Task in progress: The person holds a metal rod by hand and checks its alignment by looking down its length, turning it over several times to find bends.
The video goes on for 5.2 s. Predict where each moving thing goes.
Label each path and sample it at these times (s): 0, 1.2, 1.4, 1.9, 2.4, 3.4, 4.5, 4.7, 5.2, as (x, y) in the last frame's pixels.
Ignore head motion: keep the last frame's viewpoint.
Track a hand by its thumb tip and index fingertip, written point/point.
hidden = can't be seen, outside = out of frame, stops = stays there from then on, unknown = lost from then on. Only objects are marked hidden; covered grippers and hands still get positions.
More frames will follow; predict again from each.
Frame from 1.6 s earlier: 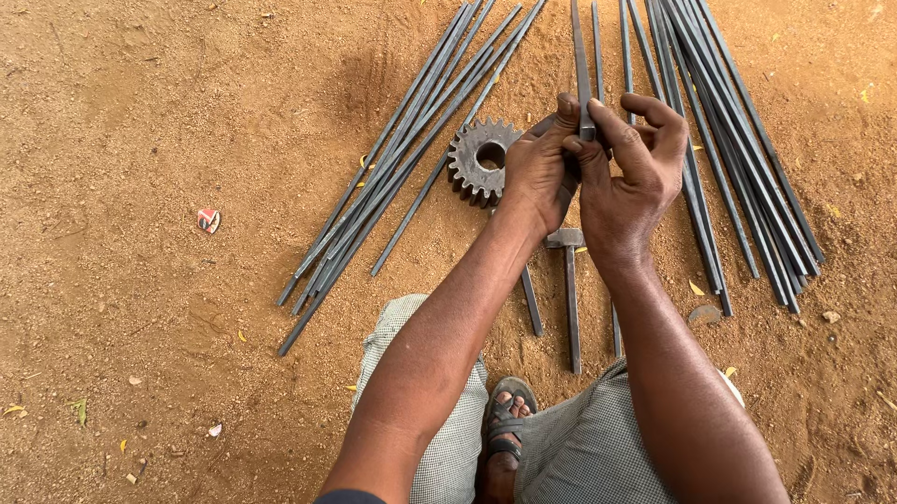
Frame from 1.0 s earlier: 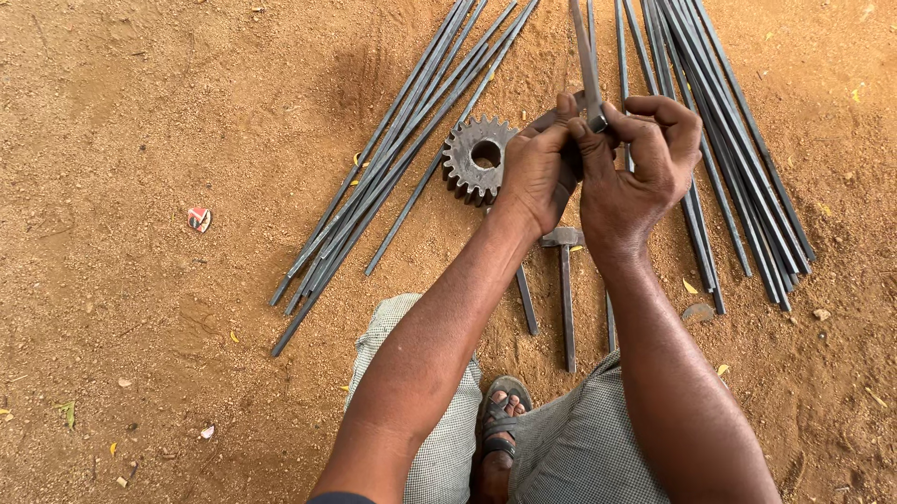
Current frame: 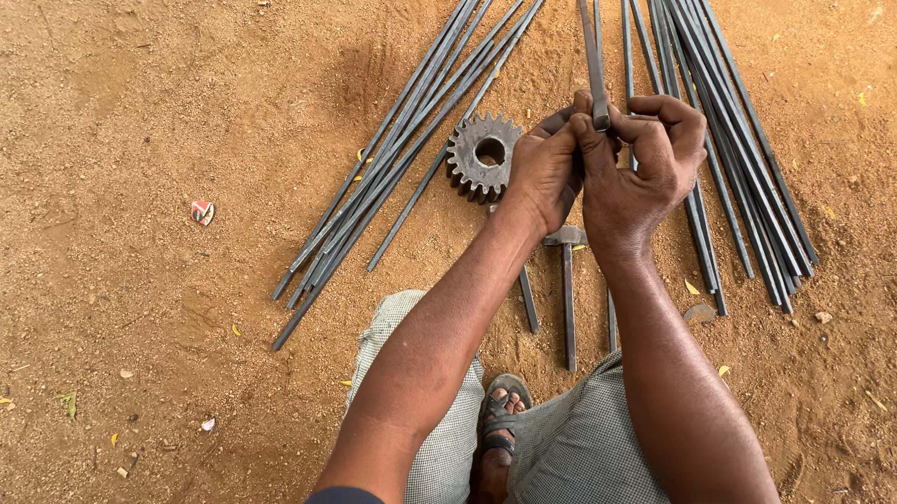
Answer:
square steel rod: (593, 60) (596, 55) (592, 50) (597, 38) (585, 44) (583, 46) (583, 61) (582, 68) (581, 77)
left hand: (586, 116)/(593, 110) (584, 102)/(595, 103) (581, 100)/(592, 100) (579, 97)/(589, 95) (548, 101)/(558, 103) (560, 105)/(567, 108) (564, 124)/(573, 122) (567, 127)/(575, 124) (566, 131)/(577, 132)
right hand: (574, 120)/(603, 131) (578, 106)/(603, 120) (575, 103)/(601, 117) (578, 100)/(602, 108) (549, 111)/(574, 108) (548, 121)/(576, 117) (555, 133)/(584, 131) stops

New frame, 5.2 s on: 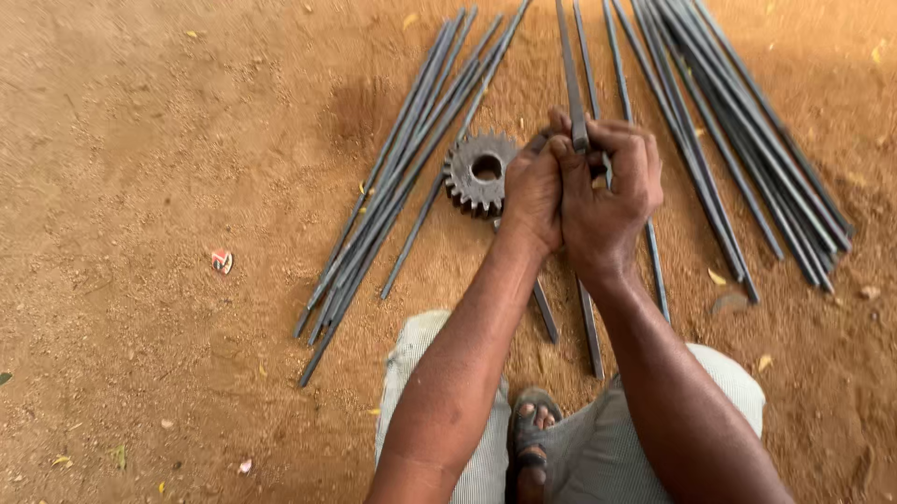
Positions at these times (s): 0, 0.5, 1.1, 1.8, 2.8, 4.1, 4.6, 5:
square steel rod: (570, 73) (572, 128) (572, 144) (562, 133) (550, 83) (546, 78) stops
left hand: (564, 129)/(577, 127) (556, 138)/(571, 132) (553, 143)/(571, 143) (553, 146)/(569, 136) (553, 146)/(564, 137) (548, 139)/(559, 132) (546, 138)/(562, 135) (538, 128)/(557, 121)
right hand: (558, 136)/(584, 133) (547, 142)/(578, 136) (548, 145)/(572, 150) (544, 152)/(570, 139) (550, 155)/(570, 135) (542, 154)/(568, 128) stops

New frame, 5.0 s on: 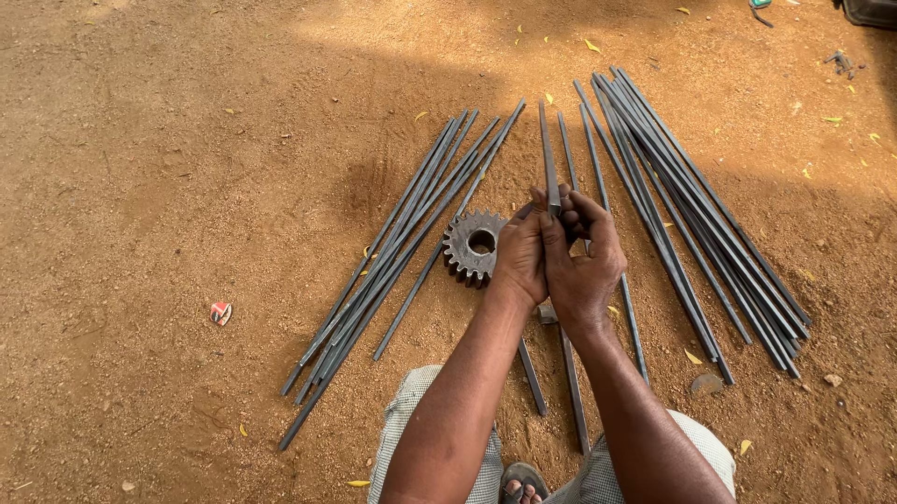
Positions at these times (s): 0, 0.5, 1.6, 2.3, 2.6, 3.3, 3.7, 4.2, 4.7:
square steel rod: (548, 158) (547, 157) (547, 156) (549, 156) (548, 154) (546, 152) (537, 148) (538, 150) (531, 148)
left hand: (545, 198)/(560, 194) (545, 197)/(559, 196) (542, 195)/(564, 190) (545, 194)/(568, 188) (546, 195)/(569, 188) (538, 187)/(560, 192) (527, 183)/(548, 197) stops
right hand: (547, 218)/(573, 195) (550, 217)/(569, 191) (555, 211)/(577, 183) (559, 211)/(582, 181) (559, 210)/(582, 180) (551, 211)/(571, 184) (539, 210)/(557, 184) (534, 216)/(553, 188) (530, 209)/(548, 183)

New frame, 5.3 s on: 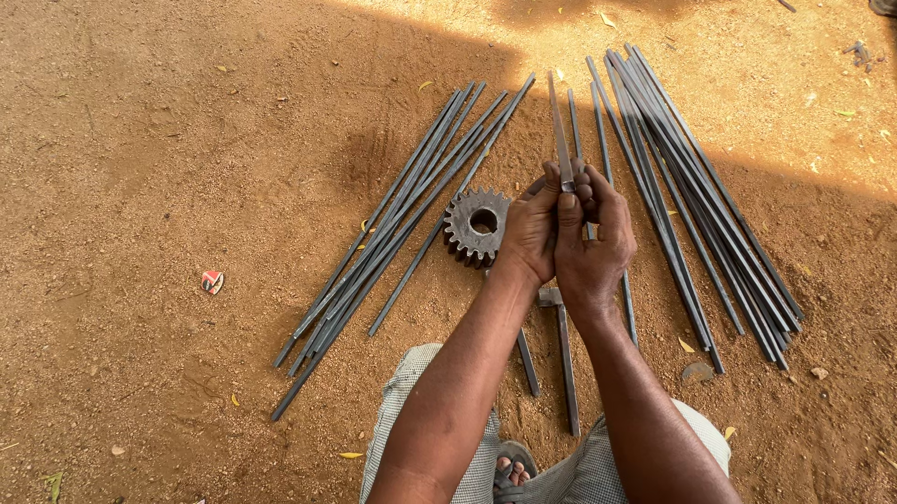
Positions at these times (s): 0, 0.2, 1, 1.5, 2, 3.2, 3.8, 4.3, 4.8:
left hand: (550, 170)/(573, 168) (549, 170)/(572, 169) (555, 172)/(579, 165) (551, 164)/(574, 172) (547, 167)/(568, 177) (547, 174)/(564, 184) (543, 171)/(566, 182) (550, 174)/(567, 187) (553, 177)/(568, 189)
right hand: (568, 196)/(588, 172) (568, 195)/(587, 170) (574, 194)/(596, 169) (568, 194)/(586, 165) (560, 197)/(574, 173) (553, 207)/(575, 182) (551, 208)/(574, 183) (555, 210)/(577, 185) (556, 212)/(577, 192)

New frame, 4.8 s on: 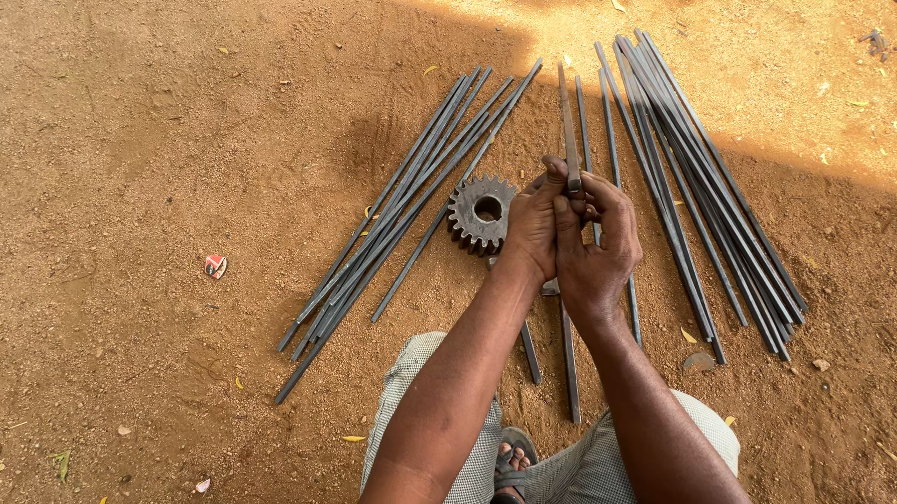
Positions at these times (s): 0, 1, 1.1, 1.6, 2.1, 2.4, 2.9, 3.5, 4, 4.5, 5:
left hand: (556, 164)/(571, 178) (554, 155)/(583, 163) (557, 155)/(584, 164) (558, 157)/(586, 159) (559, 158)/(585, 167) (572, 171)/(583, 168) (572, 169)/(585, 165) (564, 148)/(587, 167) (563, 147)/(587, 164) (565, 153)/(576, 168) (563, 154)/(578, 171)
right hand: (559, 201)/(581, 181) (558, 198)/(585, 173) (559, 198)/(586, 172) (562, 195)/(589, 170) (563, 195)/(594, 165) (564, 193)/(597, 160) (567, 191)/(599, 156) (567, 191)/(600, 158) (568, 192)/(592, 164) stops

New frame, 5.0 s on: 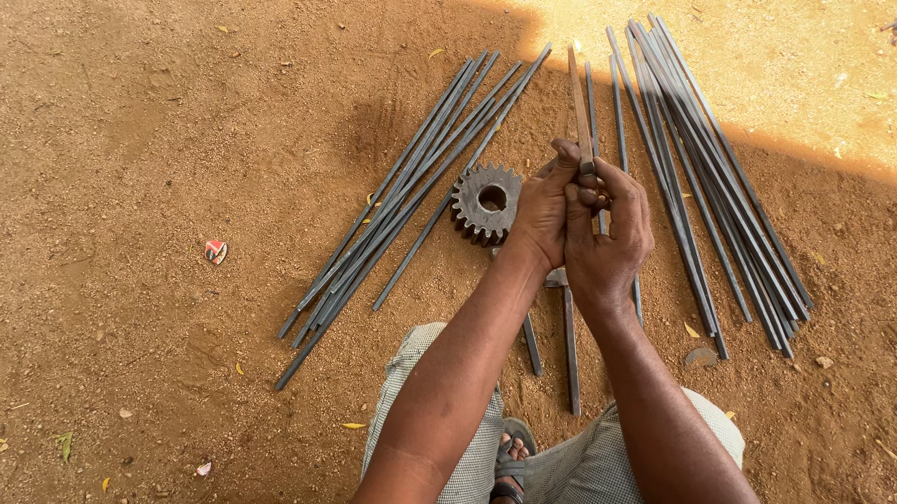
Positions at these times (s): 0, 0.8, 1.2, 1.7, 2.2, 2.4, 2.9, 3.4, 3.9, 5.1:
left hand: (566, 147)/(581, 165) (562, 141)/(580, 156) (559, 141)/(581, 156) (562, 136)/(587, 155) (565, 147)/(586, 144) (564, 144)/(582, 143) (566, 145)/(582, 139) (563, 146)/(579, 145) stops
right hand: (572, 188)/(594, 165) (567, 179)/(590, 159) (572, 176)/(590, 159) (581, 165)/(591, 157) stops

